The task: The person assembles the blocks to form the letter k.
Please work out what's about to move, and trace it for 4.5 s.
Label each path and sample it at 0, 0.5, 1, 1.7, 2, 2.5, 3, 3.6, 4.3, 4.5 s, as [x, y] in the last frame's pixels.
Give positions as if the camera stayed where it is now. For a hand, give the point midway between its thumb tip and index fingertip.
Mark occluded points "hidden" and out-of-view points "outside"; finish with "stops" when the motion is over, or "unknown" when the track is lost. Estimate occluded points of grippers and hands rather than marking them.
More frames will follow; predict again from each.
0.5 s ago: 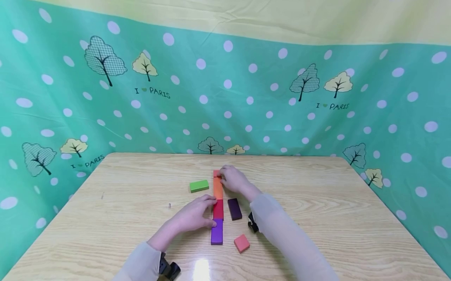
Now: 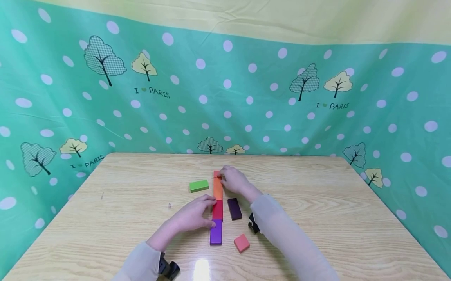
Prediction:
green rectangular block: [199, 186] [199, 186] [199, 186] [199, 186] [198, 186] [199, 186] [198, 184] [200, 178] [205, 173] [205, 173]
right hand: [216, 179] [216, 180] [216, 180] [202, 181] [198, 185] [197, 186] [197, 184] [198, 179] [204, 172] [205, 172]

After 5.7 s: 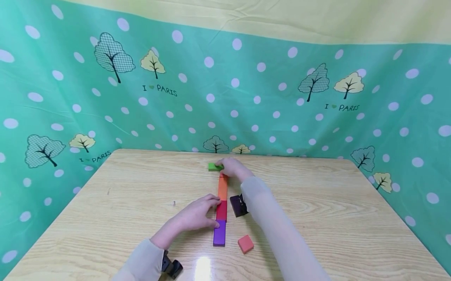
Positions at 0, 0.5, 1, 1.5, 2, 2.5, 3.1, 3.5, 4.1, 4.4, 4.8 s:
green rectangular block: [216, 167] [217, 167] [223, 166] [227, 166] [231, 168] [235, 170] [235, 171] [235, 171] [239, 173] [241, 174] [242, 178]
right hand: [214, 169] [216, 166] [224, 167] [229, 167] [233, 169] [235, 170] [236, 171] [236, 170] [241, 173] [242, 175] [243, 178]

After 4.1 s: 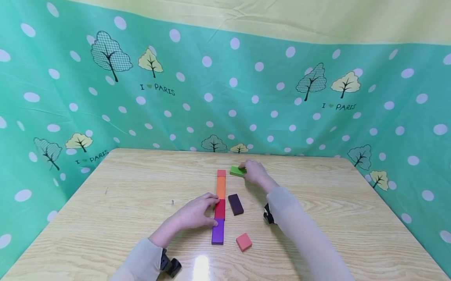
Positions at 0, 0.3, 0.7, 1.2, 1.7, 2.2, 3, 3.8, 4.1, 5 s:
green rectangular block: [237, 172] [239, 173] [240, 177] [242, 180] [244, 185] stops
right hand: [239, 172] [241, 174] [241, 177] [243, 180] [245, 185] [247, 187] [237, 195] [232, 204] [232, 204] [234, 210]

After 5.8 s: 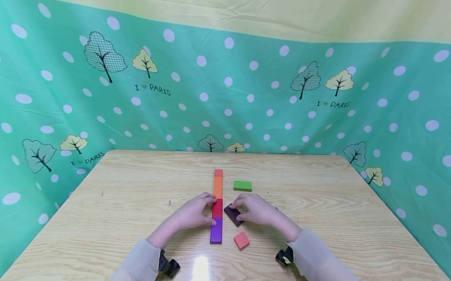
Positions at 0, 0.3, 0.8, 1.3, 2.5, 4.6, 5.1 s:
right hand: [231, 215] [230, 216] [229, 219] [229, 220] [232, 205] [238, 187] [236, 190]

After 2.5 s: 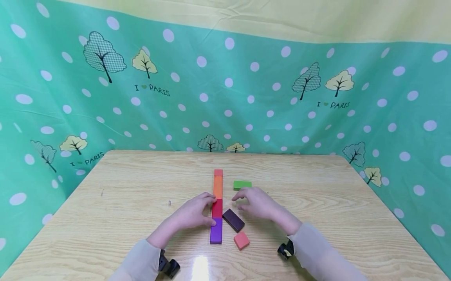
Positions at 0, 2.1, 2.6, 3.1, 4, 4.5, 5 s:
green rectangular block: [242, 186] [242, 186] [240, 190] [239, 193] [236, 197] [235, 199] [233, 200]
right hand: [232, 206] [238, 187] [236, 190] [235, 193] [233, 198] [231, 200] [230, 201]

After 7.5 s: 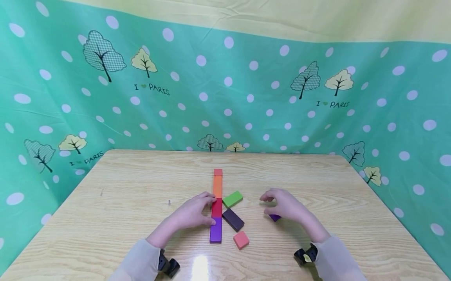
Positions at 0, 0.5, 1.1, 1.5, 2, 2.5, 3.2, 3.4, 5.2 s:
small purple square block: [275, 216] [275, 216] [274, 213] [273, 212] [271, 210] [269, 207] [264, 203] [262, 201] [251, 193]
right hand: [260, 207] [268, 213] [271, 216] [270, 215] [267, 212] [265, 209] [261, 204] [260, 202] [248, 194]

